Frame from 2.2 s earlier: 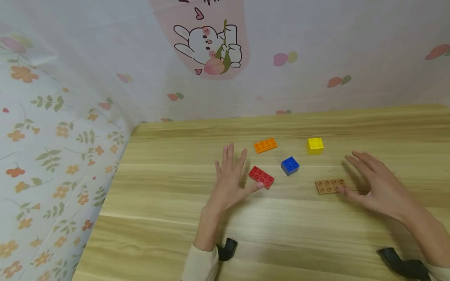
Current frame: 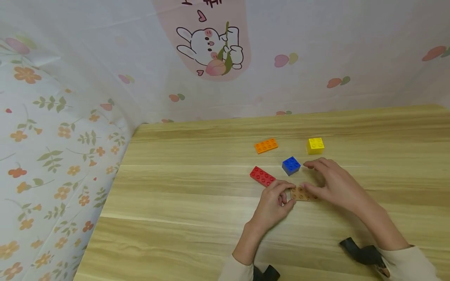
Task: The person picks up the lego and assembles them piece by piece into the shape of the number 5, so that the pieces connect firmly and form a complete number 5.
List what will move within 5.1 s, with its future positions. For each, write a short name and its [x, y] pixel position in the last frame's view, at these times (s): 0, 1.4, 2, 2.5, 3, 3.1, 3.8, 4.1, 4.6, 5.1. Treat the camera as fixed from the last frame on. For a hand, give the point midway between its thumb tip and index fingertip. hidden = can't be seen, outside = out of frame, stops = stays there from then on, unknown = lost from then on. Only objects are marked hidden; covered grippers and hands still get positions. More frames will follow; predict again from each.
blue square lego brick: [291, 165] [303, 166] [310, 176] [310, 181] [310, 184] stops
right hand: [306, 176] [310, 168] [317, 178] [318, 183] [317, 186] [317, 186] stops

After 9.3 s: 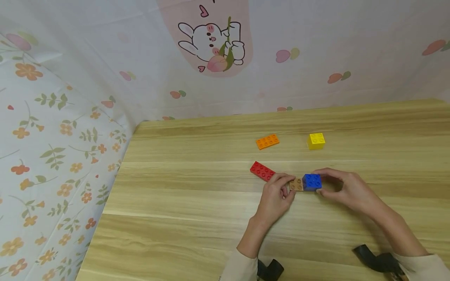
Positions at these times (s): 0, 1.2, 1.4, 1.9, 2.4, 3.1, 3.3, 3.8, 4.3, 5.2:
tan flat lego plate: [302, 185] [302, 187] [302, 187] [303, 188] [302, 190] [301, 197] stops
blue square lego brick: [312, 182] [313, 184] [314, 184] [314, 185] [314, 188] [312, 194] stops
left hand: [299, 186] [300, 187] [300, 187] [300, 188] [300, 191] [298, 198] [298, 198] [297, 197] [297, 197] [257, 169]
right hand: [319, 184] [319, 187] [320, 187] [322, 174] [317, 171] [296, 170] [297, 169] [313, 193] [312, 199] [313, 198]

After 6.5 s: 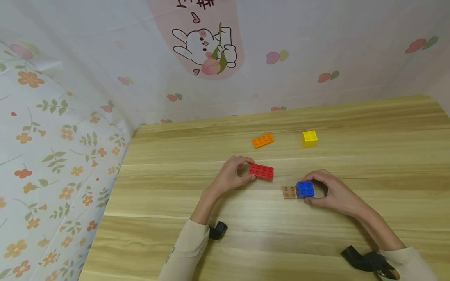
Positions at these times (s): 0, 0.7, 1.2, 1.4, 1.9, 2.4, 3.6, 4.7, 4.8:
red flat lego plate: [262, 172] [265, 172] [269, 174] [271, 174] [276, 176] [283, 178] [290, 181] [297, 184] [298, 184]
left hand: [258, 172] [260, 174] [264, 176] [266, 176] [272, 178] [277, 181] [284, 183] [292, 186] [292, 187]

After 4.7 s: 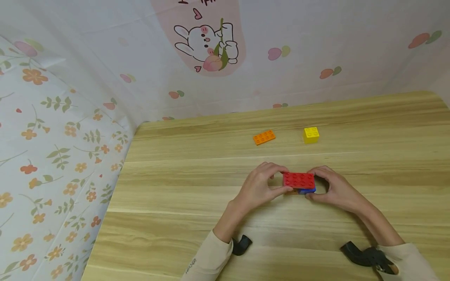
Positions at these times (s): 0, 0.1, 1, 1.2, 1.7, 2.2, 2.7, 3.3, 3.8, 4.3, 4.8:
right hand: [308, 189] [308, 190] [308, 189] [308, 189] [308, 189] [308, 190] [307, 188] [314, 175] [314, 183] stops

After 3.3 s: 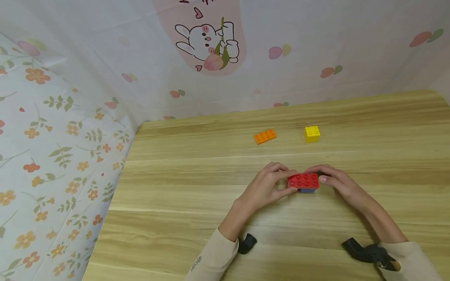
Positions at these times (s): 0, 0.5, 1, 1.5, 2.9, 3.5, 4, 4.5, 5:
right hand: [315, 174] [315, 182] stops

